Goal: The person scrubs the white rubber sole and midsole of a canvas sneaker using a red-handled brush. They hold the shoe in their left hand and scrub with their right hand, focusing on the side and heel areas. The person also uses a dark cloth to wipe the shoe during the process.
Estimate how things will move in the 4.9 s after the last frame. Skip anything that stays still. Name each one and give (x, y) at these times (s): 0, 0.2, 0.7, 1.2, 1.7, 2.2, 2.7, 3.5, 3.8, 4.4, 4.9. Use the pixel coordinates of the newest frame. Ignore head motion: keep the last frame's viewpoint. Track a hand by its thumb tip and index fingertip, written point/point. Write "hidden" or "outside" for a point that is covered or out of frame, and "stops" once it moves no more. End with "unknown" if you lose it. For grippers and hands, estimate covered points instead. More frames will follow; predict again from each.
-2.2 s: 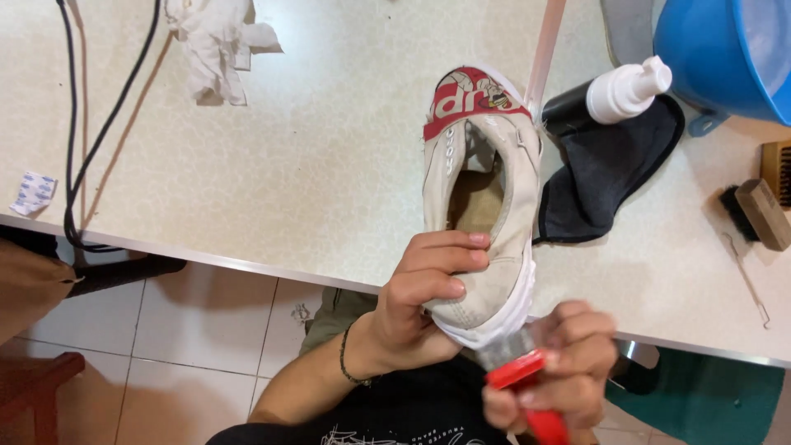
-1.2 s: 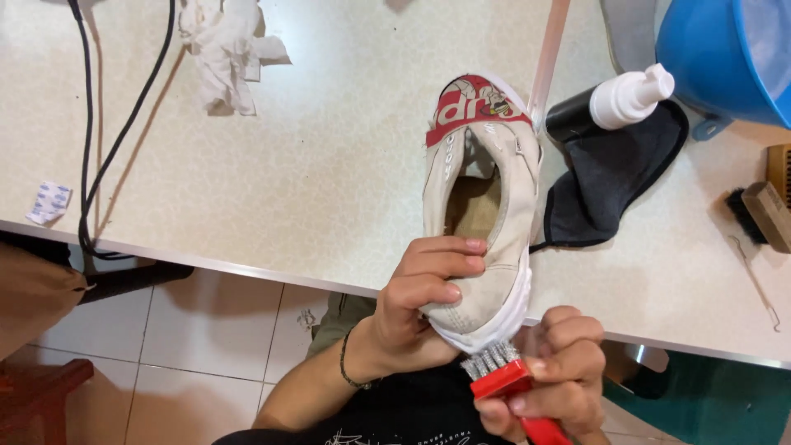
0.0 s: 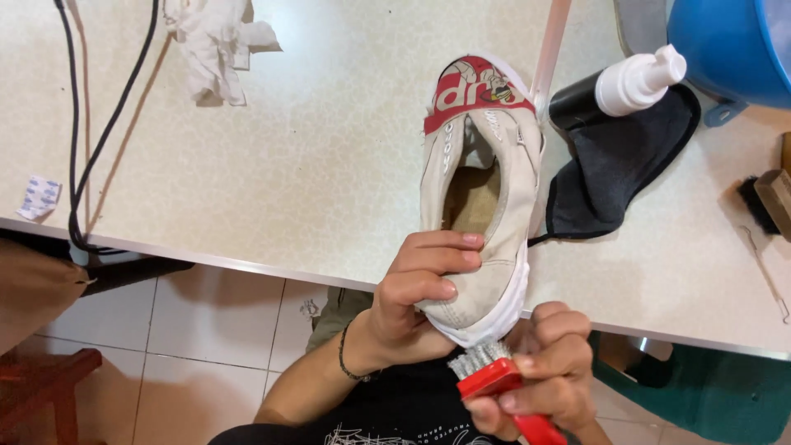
red-handled scrub brush: (507, 394) (511, 387) (513, 385) (512, 385) (523, 381) (515, 379) (516, 378) (504, 386) (519, 375) (544, 355) (548, 350)
left hand: (484, 319)/(447, 292) (484, 313)/(447, 289) (480, 315)/(445, 293) (485, 316)/(447, 292) (490, 309)/(455, 291) (484, 308)/(449, 290) (483, 305)/(453, 288) (486, 308)/(448, 284) (483, 307)/(446, 283) (482, 293)/(463, 287) (490, 295)/(464, 284)
right hand: (477, 400)/(506, 405) (483, 391)/(509, 400) (486, 387)/(509, 394) (483, 390)/(511, 398) (495, 382)/(523, 391) (484, 382)/(515, 390) (488, 379)/(515, 389) (466, 387)/(501, 397) (487, 377)/(512, 378) (522, 362)/(543, 373) (548, 335)/(553, 359)

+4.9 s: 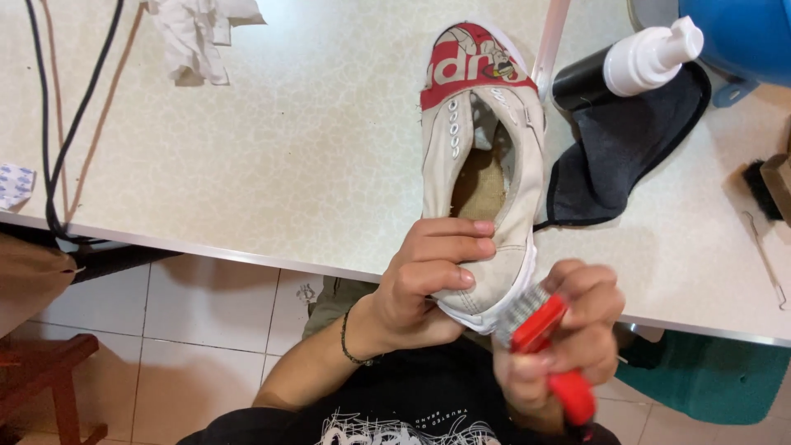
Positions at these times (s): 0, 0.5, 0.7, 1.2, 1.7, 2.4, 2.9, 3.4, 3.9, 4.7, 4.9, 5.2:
red-handled scrub brush: (548, 346) (533, 360) (552, 344) (542, 354) (521, 367) (548, 344) (526, 365) (520, 367) (516, 372) (549, 356) (506, 383) (537, 357)
left hand: (489, 290)/(463, 280) (484, 298)/(464, 280) (490, 297)/(471, 280) (493, 290)/(471, 277) (487, 290)/(458, 279) (488, 284)/(468, 273) (492, 291)/(460, 272) (477, 288)/(451, 277) (472, 303)/(436, 282) (476, 300)/(445, 284) (480, 311)/(435, 284) (476, 306)/(432, 281)
right hand: (549, 331)/(553, 355) (504, 360)/(527, 370) (539, 345)/(547, 355) (518, 359)/(530, 365) (487, 366)/(512, 374) (542, 333)/(550, 353) (491, 359)/(516, 373) (485, 362)/(515, 377) (478, 373)/(507, 378) (520, 369)/(537, 366) (465, 389)/(502, 392) (506, 372)/(533, 365)

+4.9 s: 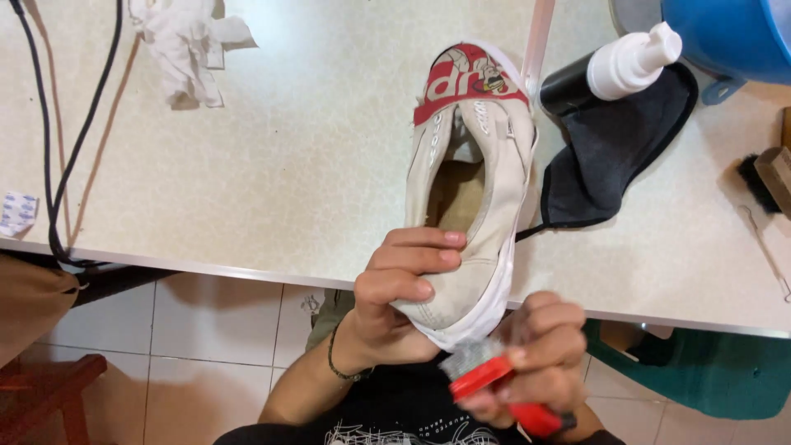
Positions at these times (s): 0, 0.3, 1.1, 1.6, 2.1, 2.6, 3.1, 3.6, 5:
beige canvas sneaker with red toe: (470, 188) (468, 193) (471, 204) (467, 206) (472, 212) (471, 207) (471, 209) (467, 203) (470, 201)
red-handled scrub brush: (503, 388) (531, 361) (530, 338) (525, 363) (522, 386) (516, 396) (530, 380) (518, 382) (521, 375)
left hand: (472, 317)/(424, 293) (468, 312)/(421, 289) (427, 358)/(383, 297) (442, 350)/(384, 298) (447, 356)/(389, 307) (458, 350)/(395, 302) (461, 344)/(397, 302) (454, 344)/(392, 293) (462, 335)/(397, 292)
right hand: (461, 396)/(499, 398) (501, 378)/(529, 369) (518, 343)/(527, 344) (511, 360)/(525, 363) (501, 398)/(518, 394) (493, 413)/(513, 403) (510, 393)/(526, 381) (501, 400)/(523, 390) (485, 401)/(520, 383)

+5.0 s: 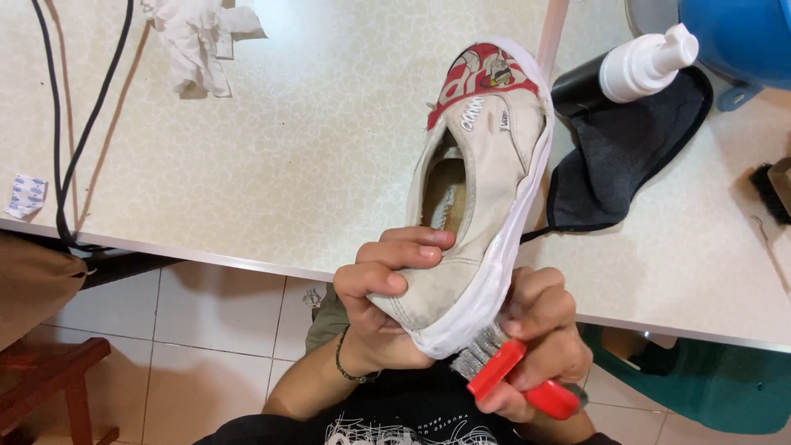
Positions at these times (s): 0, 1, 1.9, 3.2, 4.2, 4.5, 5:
beige canvas sneaker with red toe: (475, 200) (462, 121) (456, 140) (465, 151) (435, 152) (442, 151) (435, 150)
red-handled scrub brush: (519, 377) (656, 236) stops
dark grey and yellow cloth: (620, 152) (620, 152) (695, 265) (564, 289) (487, 305) (474, 293) (487, 294)
left hand: (462, 335)/(398, 289) (440, 235)/(393, 189) (448, 254)/(397, 203) (451, 248)/(424, 215) (420, 263)/(356, 223) (410, 251)/(367, 226) (418, 260)/(359, 221)
right hand: (482, 402)/(518, 385) (703, 230)/(674, 210) (651, 269)/(790, 342) (618, 252)/(605, 234) (523, 276)/(516, 263) (487, 287)/(493, 271) (511, 277)/(536, 280)

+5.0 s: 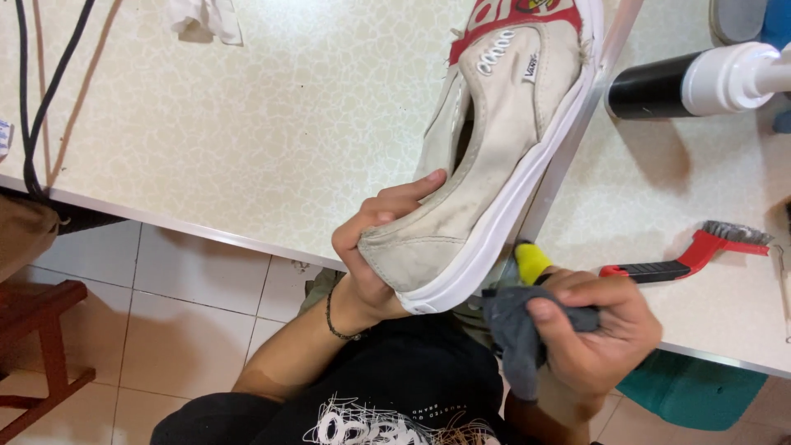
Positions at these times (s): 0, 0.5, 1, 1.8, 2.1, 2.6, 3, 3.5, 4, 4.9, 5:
beige canvas sneaker with red toe: (487, 148) (435, 108) (462, 93) (455, 93) (477, 100) (578, 18) (582, 10) outside outside outside outside
red-handled scrub brush: (687, 261) (687, 261) (687, 261) (687, 261) (687, 261) (693, 259) outside (589, 145) (552, 198) (651, 146) (609, 162)
dark grey and yellow cloth: (525, 321) (550, 182) (564, 186) (555, 211) stops
left hand: (448, 269)/(388, 221) (423, 229)/(303, 172) (432, 210)/(319, 146) (429, 210)/(319, 146) (441, 215)/(349, 142) (535, 121)/outside (540, 118)/outside (529, 76)/outside (519, 90)/outside (521, 75)/outside (517, 60)/(507, 21)
right hand: (541, 294)/(567, 300) (464, 241)/(496, 194) (462, 236)/(494, 195) (549, 290)/(587, 272) (642, 284)/(666, 270) (678, 249)/(753, 261) outside (535, 218)/(588, 115) (494, 231)/(552, 136) (601, 232)/(645, 134) (552, 253)/(605, 150)

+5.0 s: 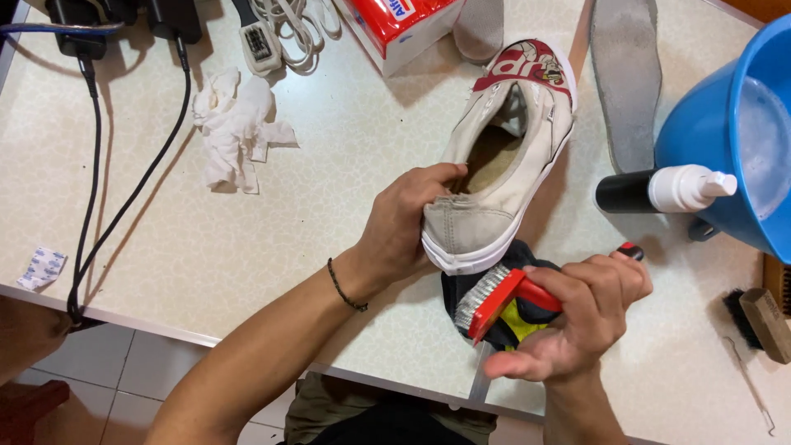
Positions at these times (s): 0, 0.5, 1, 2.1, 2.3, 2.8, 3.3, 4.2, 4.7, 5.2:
beige canvas sneaker with red toe: (503, 157) (502, 158) (506, 167) (508, 171) (504, 170) (498, 170) (504, 171) (494, 191) (448, 188) (465, 185)
red-handled scrub brush: (538, 290) (541, 281) (571, 300) (599, 265) (579, 286) (560, 294) (604, 263) (631, 327) (666, 320) (693, 294)
left hand: (459, 219)/(448, 195) (457, 230)/(448, 210) (468, 224)/(455, 219) (468, 230)/(458, 232) (467, 231)/(455, 232) (462, 229)/(449, 230) (467, 227)/(453, 239) (461, 245)/(453, 233) (466, 273)/(414, 195) (494, 250)/(450, 206)
right hand: (497, 371)/(536, 279) (474, 342)/(534, 270) (479, 355)/(542, 308) (511, 321)/(569, 288) (496, 329)/(558, 297) (481, 339)/(538, 298) (541, 307)/(593, 281) (524, 374)/(595, 338) (525, 390)/(591, 324) (527, 339)/(605, 291)

